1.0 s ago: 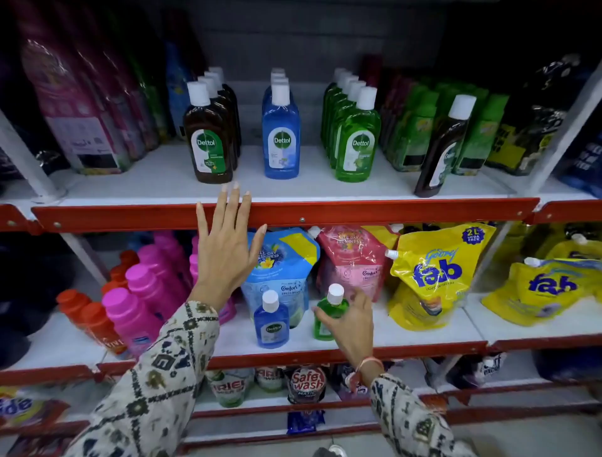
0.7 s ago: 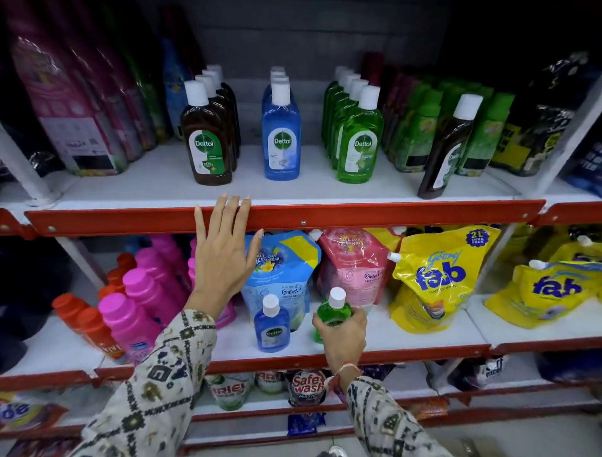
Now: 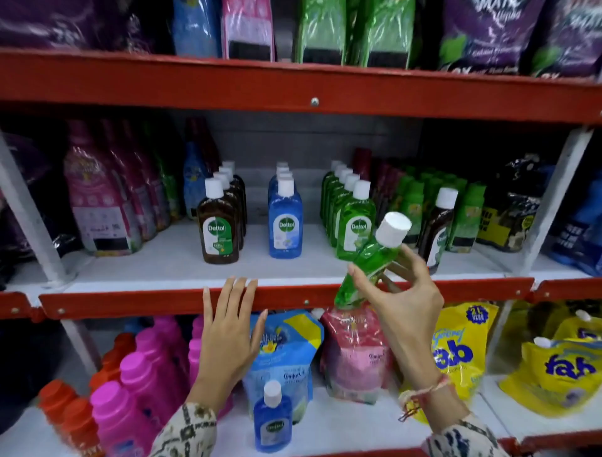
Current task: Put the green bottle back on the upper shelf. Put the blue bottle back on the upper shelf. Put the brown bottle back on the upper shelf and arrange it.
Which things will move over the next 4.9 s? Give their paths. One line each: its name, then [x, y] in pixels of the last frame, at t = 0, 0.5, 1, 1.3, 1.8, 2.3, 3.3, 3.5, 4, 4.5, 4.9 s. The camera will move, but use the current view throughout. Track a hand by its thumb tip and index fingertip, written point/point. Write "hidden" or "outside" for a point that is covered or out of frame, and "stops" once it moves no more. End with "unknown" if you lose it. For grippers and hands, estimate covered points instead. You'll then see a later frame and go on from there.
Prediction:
green Dettol bottle: [371, 263] [369, 233] [367, 237] stops
blue Dettol bottle: [273, 418] [273, 418] [273, 418] [273, 418] [272, 412] [282, 366] [297, 241] [299, 238] [295, 235] stops
brown Dettol bottle: [435, 234] [435, 234] [435, 234] [435, 234] [435, 234] [435, 234] [435, 234] [435, 234] [435, 234] [433, 236] [397, 227]
left hand: [262, 311]/[252, 283] [262, 312]/[252, 283] [261, 311]/[251, 283] [250, 306]/[241, 280] [232, 306]/[224, 284] [232, 306]/[224, 284] [235, 315]/[230, 293] [237, 310]/[232, 289] [264, 309]/[253, 280] [263, 302]/[255, 286] [237, 302]/[229, 284]
right hand: [352, 268]/[394, 241] [355, 221]/[382, 216] [352, 234]/[394, 218] [334, 296]/[357, 280] [244, 415]/[288, 402] [259, 375]/[294, 343] [281, 231]/[307, 219] [284, 231]/[309, 215] [396, 249]/[406, 242] [419, 247]/[442, 235] [379, 233]/[415, 219]

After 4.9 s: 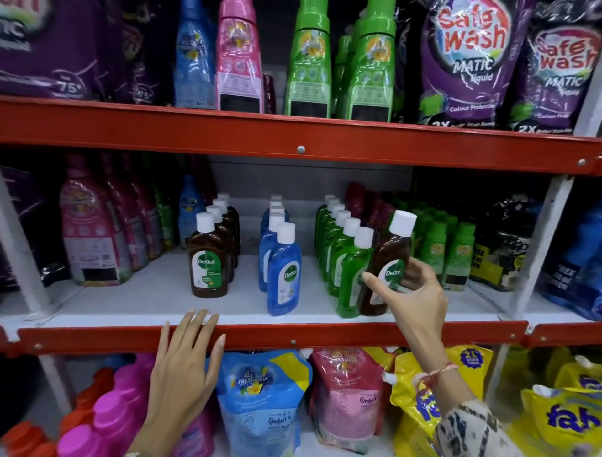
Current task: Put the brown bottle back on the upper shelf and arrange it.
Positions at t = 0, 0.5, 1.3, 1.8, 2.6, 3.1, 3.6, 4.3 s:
brown Dettol bottle: [386, 267] [217, 271] [199, 275] stops
left hand: [221, 341]/[215, 320] [167, 342]/[168, 321] [158, 293]/[181, 279] [134, 278]/[186, 278] [150, 275]/[175, 269] [266, 271]/[280, 279] [243, 260]/[255, 277] [323, 271]/[345, 286]
right hand: [367, 274]/[404, 259] [190, 283]/[237, 259] [217, 263]/[215, 303] [225, 264]/[222, 307] [272, 264]/[255, 287] [301, 265]/[288, 282] [304, 267]/[303, 306] [392, 272]/[381, 276]

